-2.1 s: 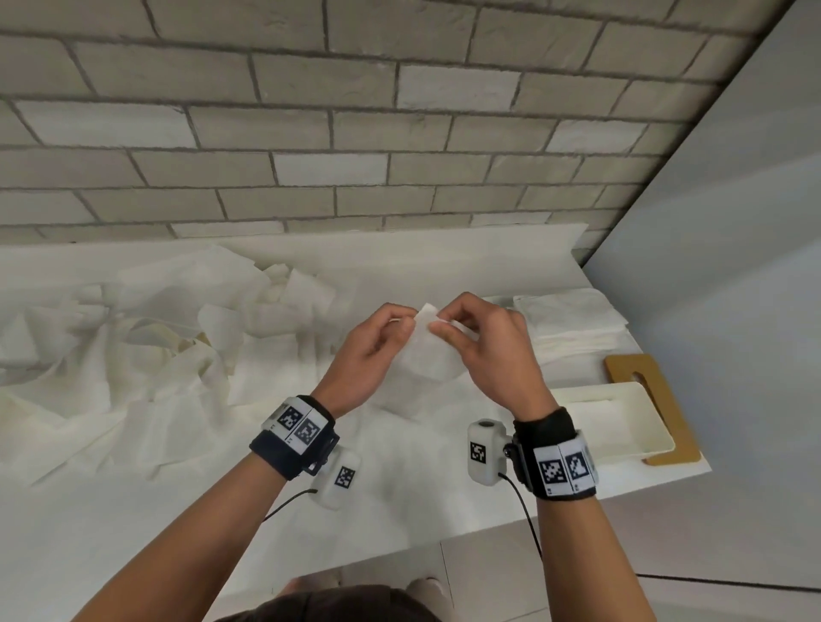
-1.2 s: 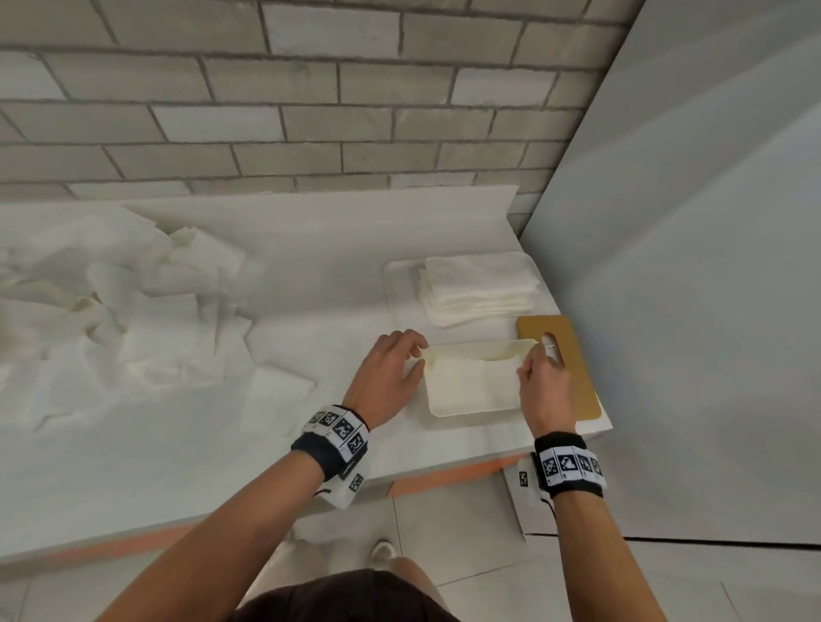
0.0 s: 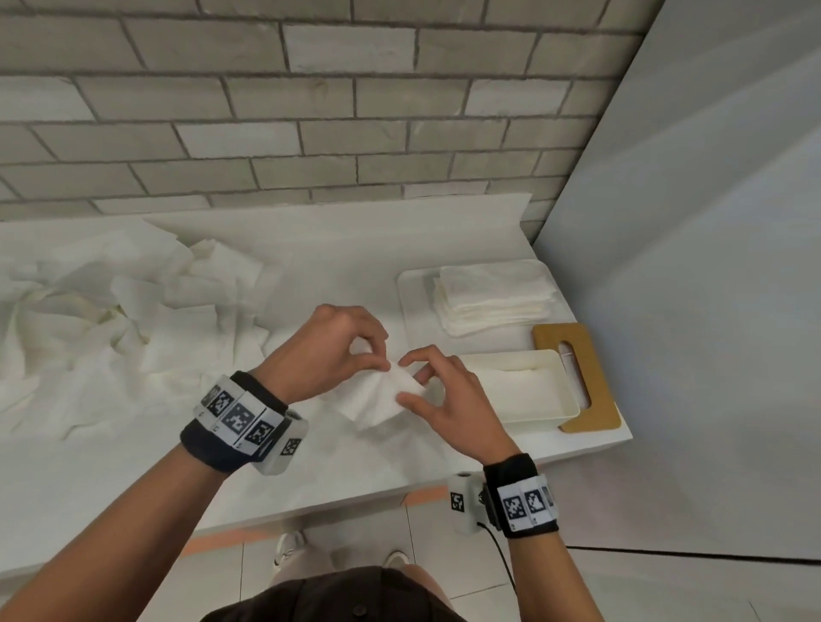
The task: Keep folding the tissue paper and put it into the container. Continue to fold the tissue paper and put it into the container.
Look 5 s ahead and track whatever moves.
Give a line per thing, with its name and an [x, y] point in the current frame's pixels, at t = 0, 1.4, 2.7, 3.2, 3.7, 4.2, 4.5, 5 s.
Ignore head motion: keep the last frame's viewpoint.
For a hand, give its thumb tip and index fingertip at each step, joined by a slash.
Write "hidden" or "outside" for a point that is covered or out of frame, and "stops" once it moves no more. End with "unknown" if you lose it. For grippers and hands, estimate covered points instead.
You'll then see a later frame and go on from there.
white tissue sheet: [377, 395] [486, 395] [520, 400] [520, 400] [520, 400] [520, 400] [520, 400] hidden
white tissue sheet: hidden hidden [142, 329] [114, 320] [91, 288] [175, 316] [255, 337] [509, 381]
left hand: [392, 368]/[382, 362] [466, 365]/[463, 357] [143, 324]/[156, 328] [126, 322]/[139, 300] [100, 252]/[146, 256] [230, 306]/[238, 293] [297, 321]/[295, 317] [374, 333]/[366, 336]
right hand: [399, 396]/[407, 361] [506, 376]/[520, 359] [201, 333]/[202, 324] [171, 300]/[172, 299] [155, 231]/[170, 226] [201, 292]/[199, 254] [286, 281]/[291, 277] [539, 375]/[552, 346]

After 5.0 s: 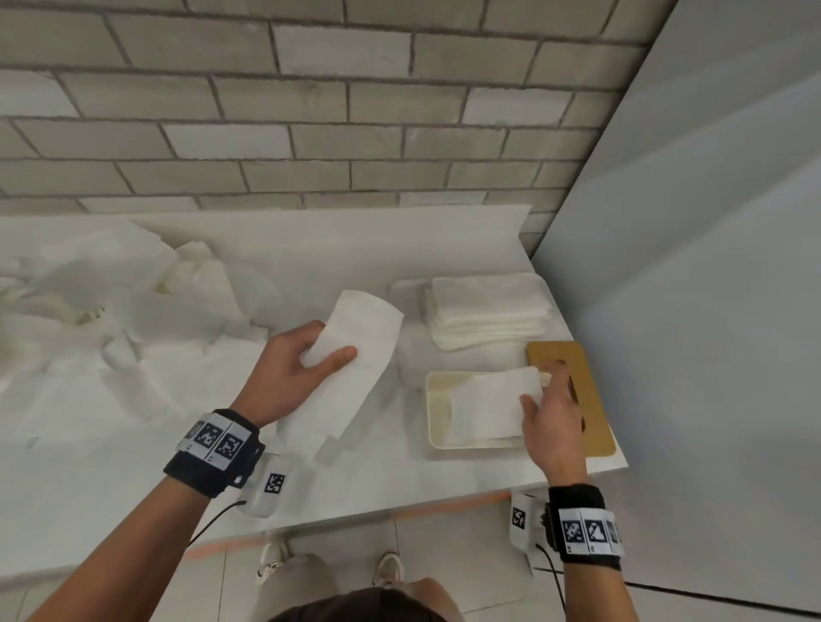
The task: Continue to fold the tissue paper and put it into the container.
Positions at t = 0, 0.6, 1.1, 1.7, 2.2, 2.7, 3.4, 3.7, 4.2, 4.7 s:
white tissue sheet: [494, 405] [504, 435] [504, 435] hidden hidden hidden hidden hidden hidden hidden
white tissue sheet: [346, 365] [418, 378] [460, 395] [494, 390] [504, 395] [483, 407] [538, 431] hidden hidden hidden
white tissue sheet: hidden hidden hidden hidden hidden [495, 365] [591, 389] [539, 397] [504, 426] [454, 413]
left hand: [352, 349]/[344, 351] [416, 389]/[411, 384] [445, 423]/[445, 409] [454, 387]/[449, 385] [470, 388]/[459, 382] [423, 337]/[427, 334] [537, 358]/[539, 351] [473, 371]/[476, 369] [459, 411]/[464, 400] [359, 352]/[354, 355]
right hand: [528, 397]/[543, 367] [518, 372]/[526, 357] [487, 406]/[506, 400] [543, 364]/[556, 385] [549, 398]/[568, 408] [537, 408]/[540, 370] [538, 362]/[556, 313] [545, 383]/[569, 362] [517, 397]/[528, 399] [481, 382]/[485, 386]

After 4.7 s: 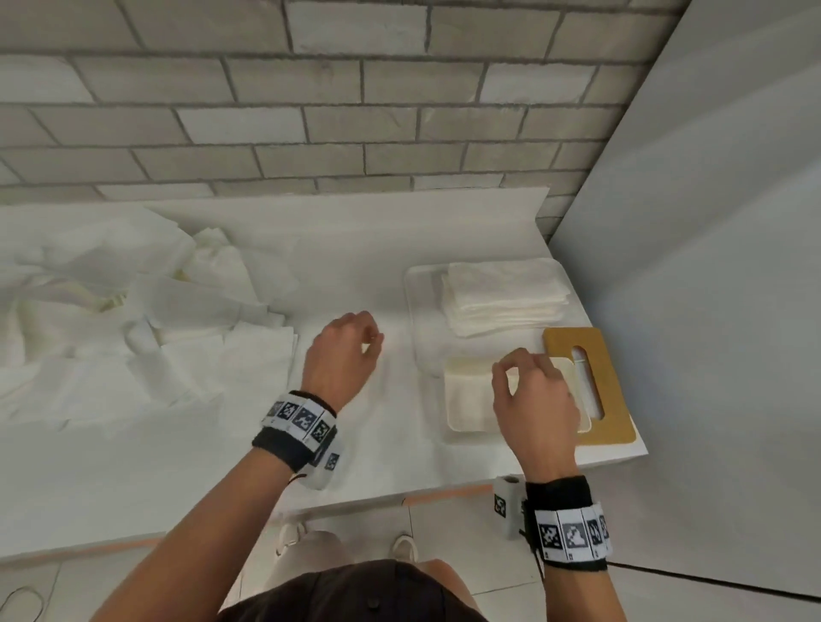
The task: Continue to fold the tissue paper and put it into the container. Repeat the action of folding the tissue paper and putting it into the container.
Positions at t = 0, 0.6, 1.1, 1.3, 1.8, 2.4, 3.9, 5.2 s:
white tissue sheet: [257, 372] [310, 367] [350, 372] [371, 337] [479, 387] [488, 403] hidden hidden
white tissue sheet: hidden hidden [303, 369] [317, 364] [359, 376] [413, 379] [505, 404] hidden
white tissue sheet: hidden hidden hidden hidden hidden hidden [309, 366] [495, 396]
left hand: [377, 338]/[372, 341] [306, 385]/[295, 372] [304, 359]/[297, 363] [313, 368]/[304, 339] [355, 374]/[366, 360] [408, 365]/[406, 362] [262, 390]/[254, 364] [381, 335]/[393, 321]
right hand: [500, 368]/[504, 372] [311, 381]/[335, 350] [362, 344]/[376, 346] [403, 337]/[408, 283] [516, 405]/[512, 406] [501, 392]/[504, 375] [362, 353]/[374, 357] [531, 382]/[534, 362]

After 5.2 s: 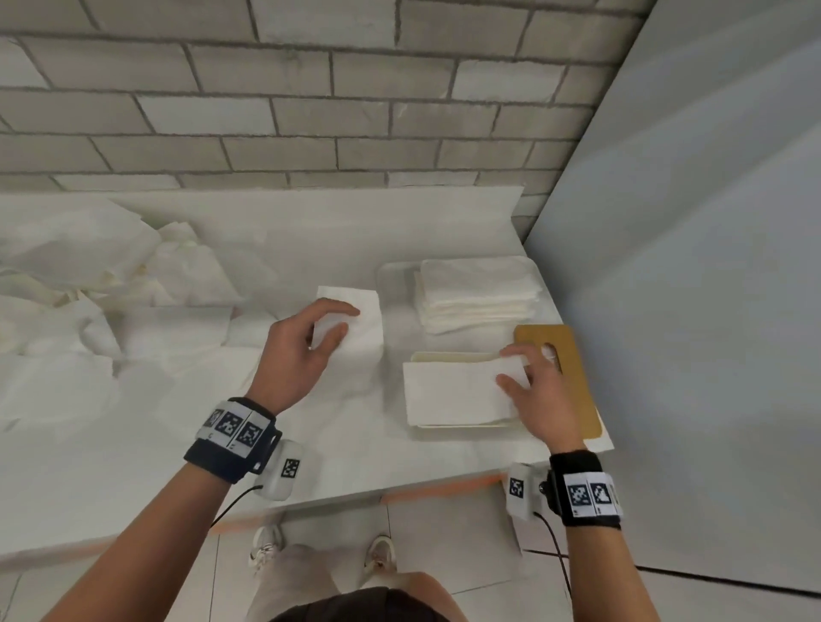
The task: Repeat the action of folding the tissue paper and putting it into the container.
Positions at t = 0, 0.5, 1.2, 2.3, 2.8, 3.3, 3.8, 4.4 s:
white tissue sheet: [462, 391] [482, 400] hidden hidden hidden hidden hidden hidden
white tissue sheet: [350, 336] [476, 330] [478, 396] [472, 394] hidden hidden hidden hidden
white tissue sheet: hidden [284, 366] [284, 366] [305, 326] [469, 395] hidden hidden hidden
white tissue sheet: hidden [217, 391] [217, 391] [240, 337] [383, 346] [467, 370] [464, 391] [474, 394]
white tissue sheet: hidden hidden hidden hidden hidden [275, 350] [275, 350] [254, 352]
left hand: [344, 330]/[356, 314] [456, 341]/[468, 335] [434, 389]/[441, 367] [220, 352]/[206, 346] [365, 318]/[370, 310] [459, 354]/[460, 331] [407, 357]/[412, 341] [201, 440]/[239, 393]
right hand: [499, 377]/[501, 358] [527, 349]/[530, 321] [514, 403]/[536, 382] [352, 330]/[363, 320] [511, 397]/[523, 385] [497, 344]/[521, 325] [512, 396]/[531, 366] [286, 357]/[280, 323]

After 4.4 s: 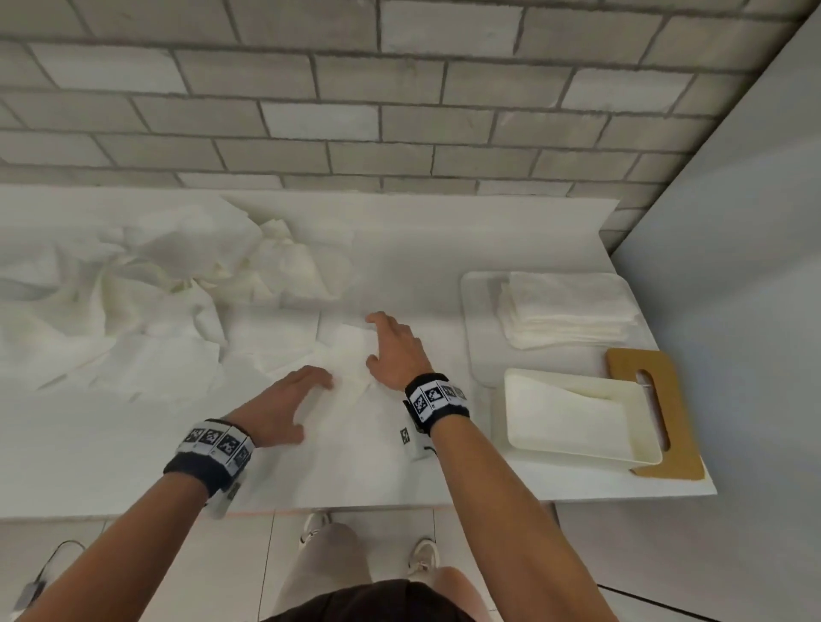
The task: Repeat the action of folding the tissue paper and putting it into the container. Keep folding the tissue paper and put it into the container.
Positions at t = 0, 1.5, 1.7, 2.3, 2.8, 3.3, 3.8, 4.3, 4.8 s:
white tissue sheet: [349, 353] [567, 414] [563, 420] [618, 433] hidden hidden hidden hidden hidden
white tissue sheet: hidden [471, 332] [467, 329] [468, 351] [555, 414] [646, 440] [646, 440] [646, 440] hidden
white tissue sheet: hidden hidden hidden [454, 427] [478, 374] [594, 382] [533, 379] [546, 384] [581, 370]
white tissue sheet: hidden hidden hidden hidden [497, 364] [423, 351] [501, 370] [511, 373] [536, 357]
left hand: [296, 433]/[331, 391] [426, 328]/[418, 321] [422, 322]/[409, 316] [448, 408]/[431, 344] [436, 345]/[453, 352] [402, 322]/[420, 326] [464, 335]/[488, 333] [476, 327]/[511, 335] [520, 335]/[532, 346]
right hand: [375, 360]/[371, 325] [614, 434]/[609, 436] [599, 417]/[608, 413] [524, 343]/[544, 364] [600, 404]/[623, 388] [579, 357]/[604, 371] [546, 327]/[556, 313] [549, 331]/[559, 318] [561, 322]/[581, 289]

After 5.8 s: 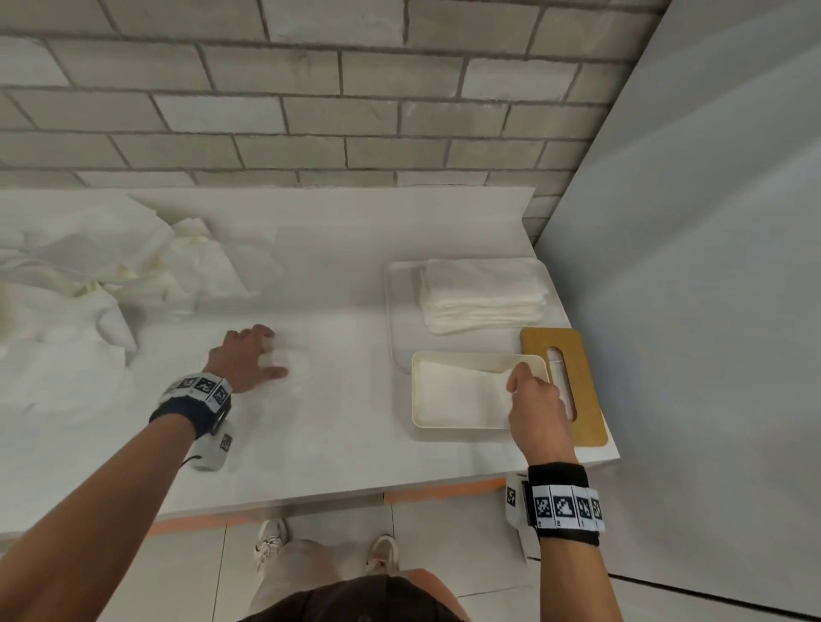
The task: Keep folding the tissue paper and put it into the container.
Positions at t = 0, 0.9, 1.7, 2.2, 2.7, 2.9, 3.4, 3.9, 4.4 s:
white tissue sheet: [464, 395] [517, 398] [517, 398] [517, 398] hidden hidden hidden hidden hidden
white tissue sheet: hidden [395, 340] [385, 350] [425, 367] [471, 395] [470, 396] hidden hidden hidden
white tissue sheet: [276, 375] [351, 333] [334, 345] [293, 349] [379, 335] [413, 337] [498, 375] [492, 397] [478, 398]
left hand: [286, 374]/[269, 342] [339, 298]/[348, 321] [319, 307]/[330, 334] [280, 324]/[289, 337] [360, 318]/[368, 324] [396, 313]/[398, 324] [456, 365]/[439, 336] [439, 392]/[438, 377] [426, 393]/[436, 389]
right hand: [532, 401]/[517, 390] [403, 318]/[423, 330] [411, 328]/[406, 331] [469, 315]/[464, 347] [515, 401]/[513, 390] [511, 395]/[509, 386] [537, 362]/[557, 354] [525, 378]/[533, 368] [502, 412]/[506, 389]

